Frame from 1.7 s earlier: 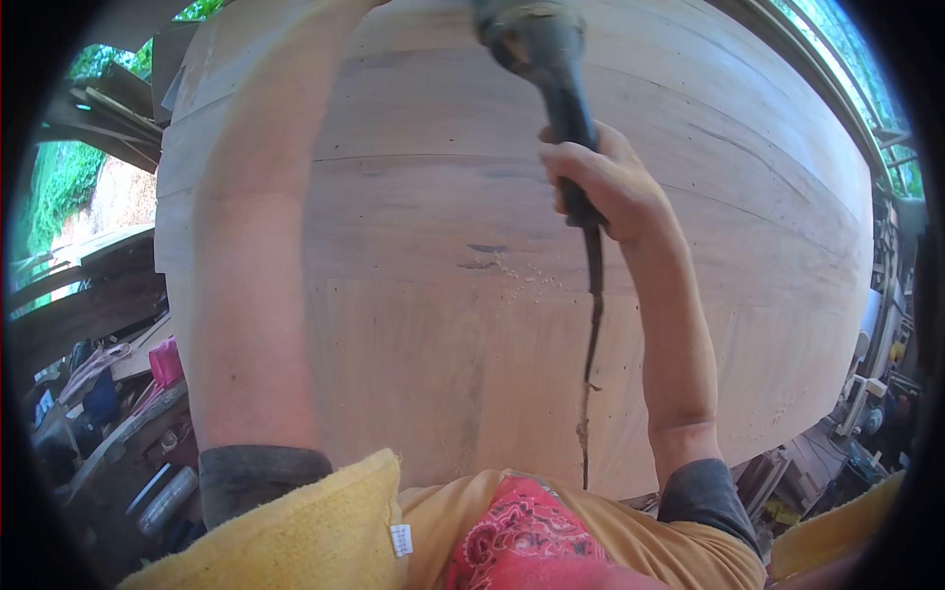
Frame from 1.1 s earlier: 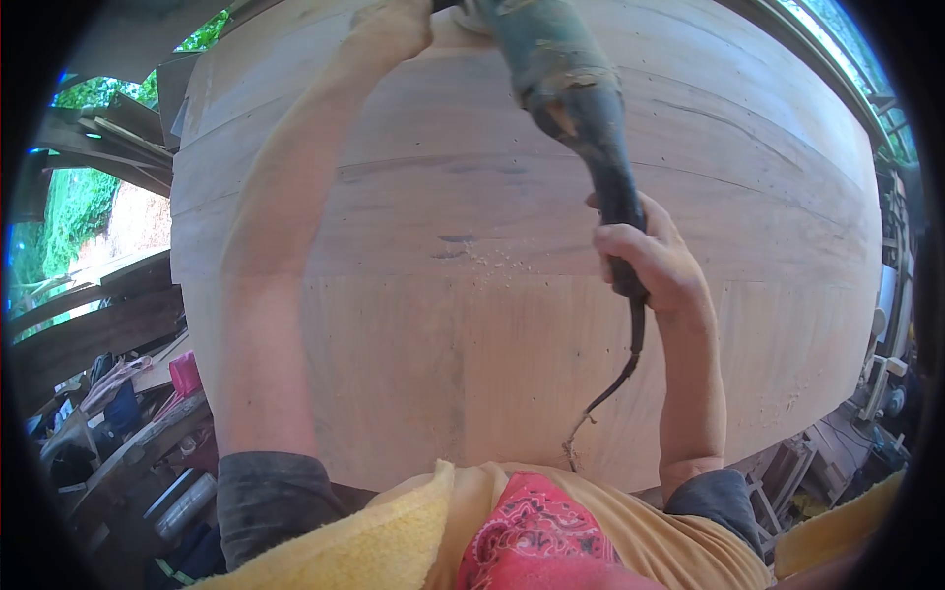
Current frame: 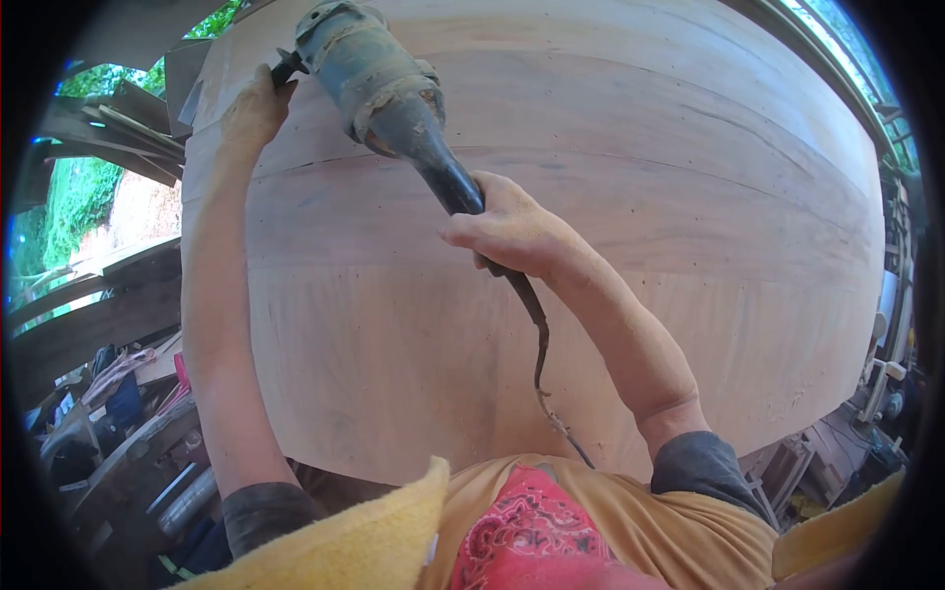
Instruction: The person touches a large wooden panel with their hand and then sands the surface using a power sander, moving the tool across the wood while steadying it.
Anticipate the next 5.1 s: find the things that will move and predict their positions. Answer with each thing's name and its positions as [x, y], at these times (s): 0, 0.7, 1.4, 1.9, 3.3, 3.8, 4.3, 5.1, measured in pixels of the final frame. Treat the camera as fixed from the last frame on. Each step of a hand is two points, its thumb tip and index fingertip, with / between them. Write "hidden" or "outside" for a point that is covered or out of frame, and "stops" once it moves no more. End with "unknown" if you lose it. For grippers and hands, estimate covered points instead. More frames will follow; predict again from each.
teal corded power sander: [390, 100] [748, 202] [327, 160] [484, 207] [382, 293] [697, 315] [670, 261] [758, 287]
left hand: [295, 78]/[270, 79] [680, 79]/[667, 57] [243, 137]/[227, 140] [362, 131]/[335, 124] [284, 247]/[261, 245] [601, 199]/[571, 176] [537, 114]/[530, 106] [692, 138]/[686, 134]
right hand: [453, 231]/[467, 219] [721, 337]/[716, 318] [374, 286]/[396, 272] [533, 378]/[541, 351] [471, 434]/[489, 412] [680, 439]/[679, 417] [648, 393]/[650, 376] [717, 400]/[714, 381]

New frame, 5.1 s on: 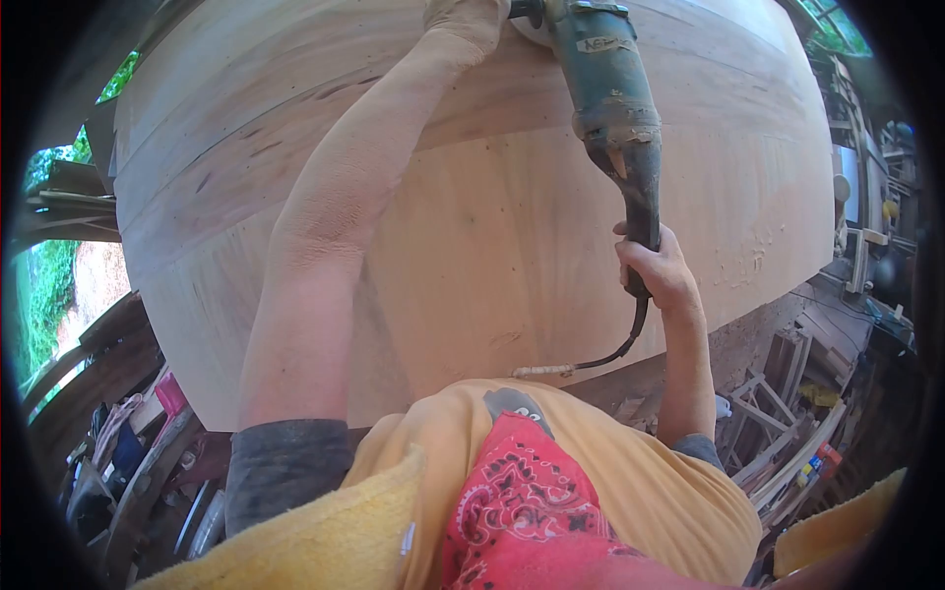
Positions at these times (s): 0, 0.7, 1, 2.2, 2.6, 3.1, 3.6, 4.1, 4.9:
teal corded power sander: [616, 111] [496, 107] [670, 122] [705, 133] [571, 100] [218, 186] [306, 146] [299, 152] [284, 159]
left hand: [490, 5]/[485, 5] [362, 62]/[342, 57] [556, 6]/[553, 4] [623, 13]/[621, 10] [442, 9]/[439, 10] [156, 181]/[156, 180] [217, 117]/[216, 116] [209, 121]/[212, 121] [200, 137]/[199, 131]
right hand: [618, 247]/[615, 232] [580, 247]/[573, 225] [667, 245]/[660, 228] [687, 240]/[681, 226] [588, 247]/[586, 226] [261, 293]/[275, 266] [351, 289]/[365, 258] [350, 289]/[366, 260] [326, 294]/[346, 261]

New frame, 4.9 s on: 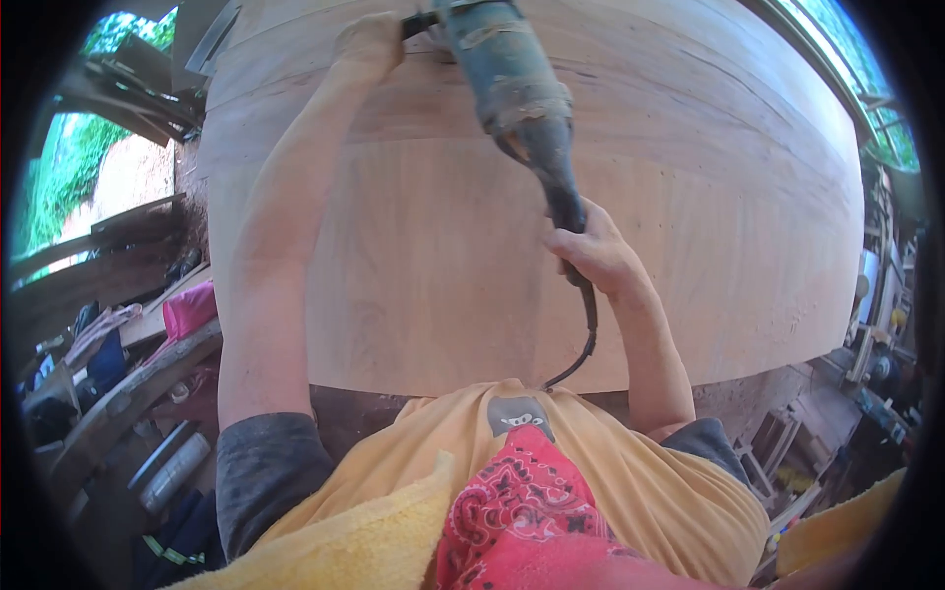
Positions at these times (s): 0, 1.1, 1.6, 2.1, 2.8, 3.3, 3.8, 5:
teal corded power sander: [521, 100] [358, 96] [451, 119] [490, 154] [376, 158] [684, 220] [393, 110] [551, 121]
left hand: [396, 37]/[392, 31] [258, 86]/[256, 86] [321, 97]/[319, 91] [351, 122]/[349, 115] [274, 148]/[263, 144] [607, 97]/[611, 92] [291, 79]/[291, 75] [438, 38]/[440, 33]
right hand: [547, 238]/[551, 218] [394, 209]/[407, 193] [516, 248]/[516, 230] [550, 297]/[550, 277] [449, 289]/[457, 271] [647, 346]/[646, 331] [426, 238]/[439, 229] [547, 265]/[552, 256]

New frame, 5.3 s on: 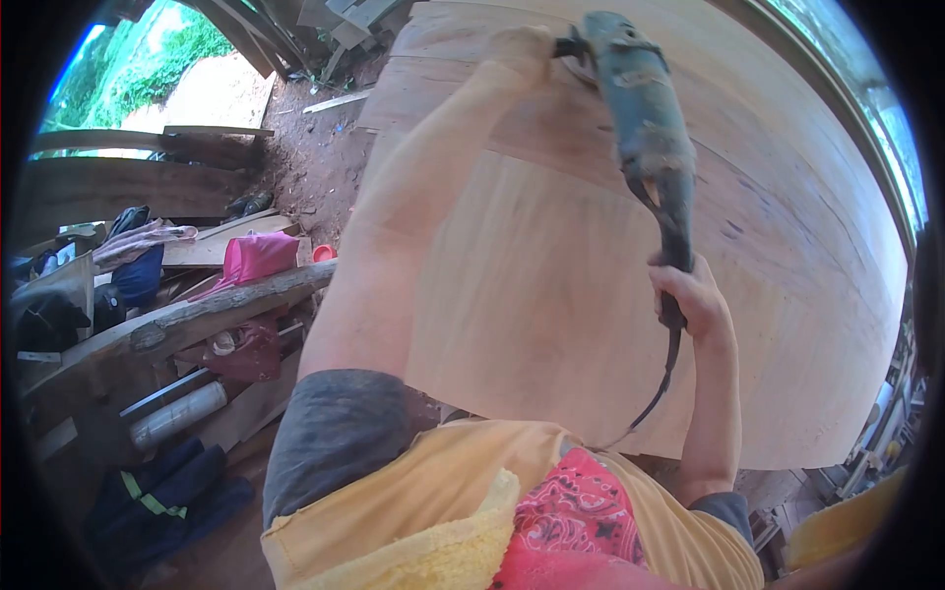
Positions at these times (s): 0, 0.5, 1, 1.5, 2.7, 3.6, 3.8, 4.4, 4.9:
teal corded power sander: [653, 145] [479, 23] [502, 28] [458, 119] [453, 62] [455, 76] [480, 48] [457, 73] [435, 107]
left hand: [538, 53]/[538, 47] [381, 11]/[383, 8] [402, 4]/[397, 5] [350, 101]/[348, 99] [357, 46]/[356, 47] [370, 43]/[373, 39] [391, 17]/[397, 14] [370, 47]/[372, 45] [351, 74]/[350, 76]
right hand: [655, 271]/[654, 266] [512, 101]/[525, 106] [531, 101]/[539, 104] [515, 232]/[522, 223] [491, 151]/[504, 152] [475, 181]/[491, 174] [503, 145]/[516, 141] [492, 176]/[503, 173] [474, 219]/[490, 209]

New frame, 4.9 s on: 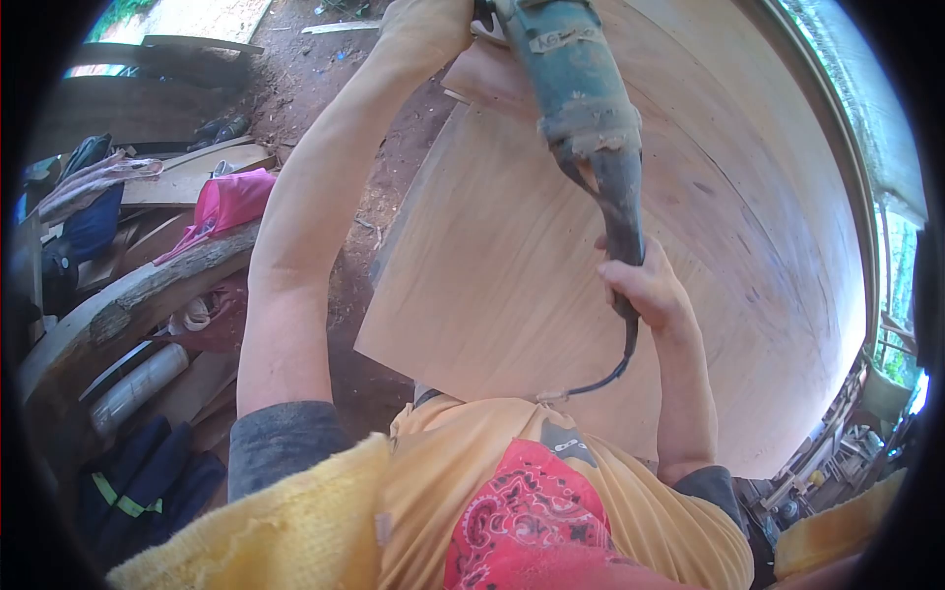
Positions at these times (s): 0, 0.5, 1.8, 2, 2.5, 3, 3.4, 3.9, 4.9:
teal corded power sander: [588, 121] [617, 98] [644, 153] [630, 143] [636, 40] [715, 49] [731, 76] [651, 1] [664, 6]
left hand: [468, 20]/[461, 20] outside [541, 41]/[551, 40] [511, 30]/[520, 25] outside outside outside outside outside
right hand: [603, 270]/[602, 250] [616, 242]/[613, 229] [625, 310]/[628, 293] [625, 301]/[625, 280] [645, 165]/[645, 157] [709, 148]/[708, 146] [717, 176]/[712, 172] [662, 91]/[658, 93] [670, 103]/[666, 101]

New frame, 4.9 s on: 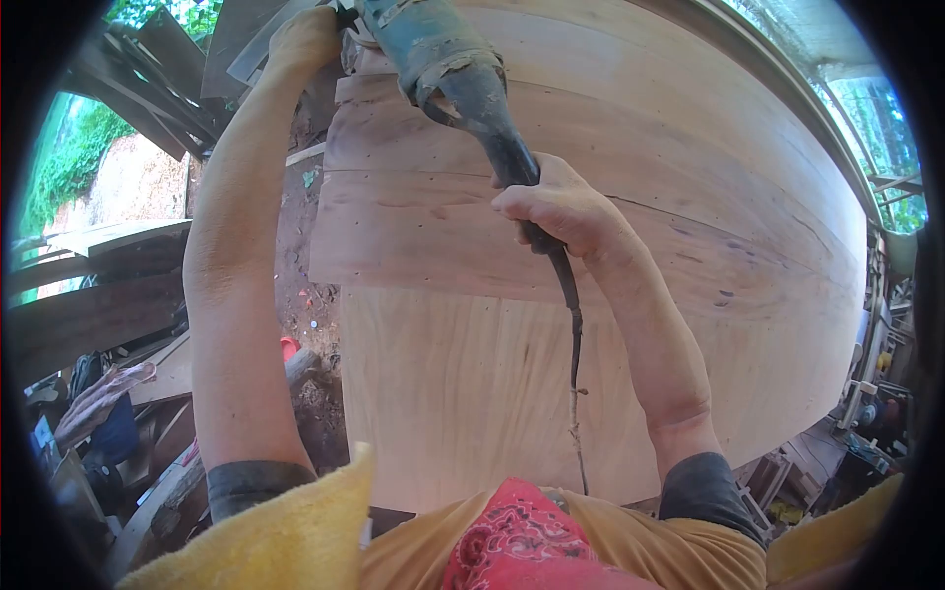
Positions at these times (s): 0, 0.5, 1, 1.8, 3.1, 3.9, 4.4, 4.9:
teal corded power sander: [455, 71] [630, 95] [669, 110] [722, 136] [508, 51] [535, 52] [655, 95] [470, 47]
left hand: [339, 46]/[352, 26] [530, 1]/outside unknown
right hand: [502, 203]/[508, 190] [641, 226]/[637, 213] unknown

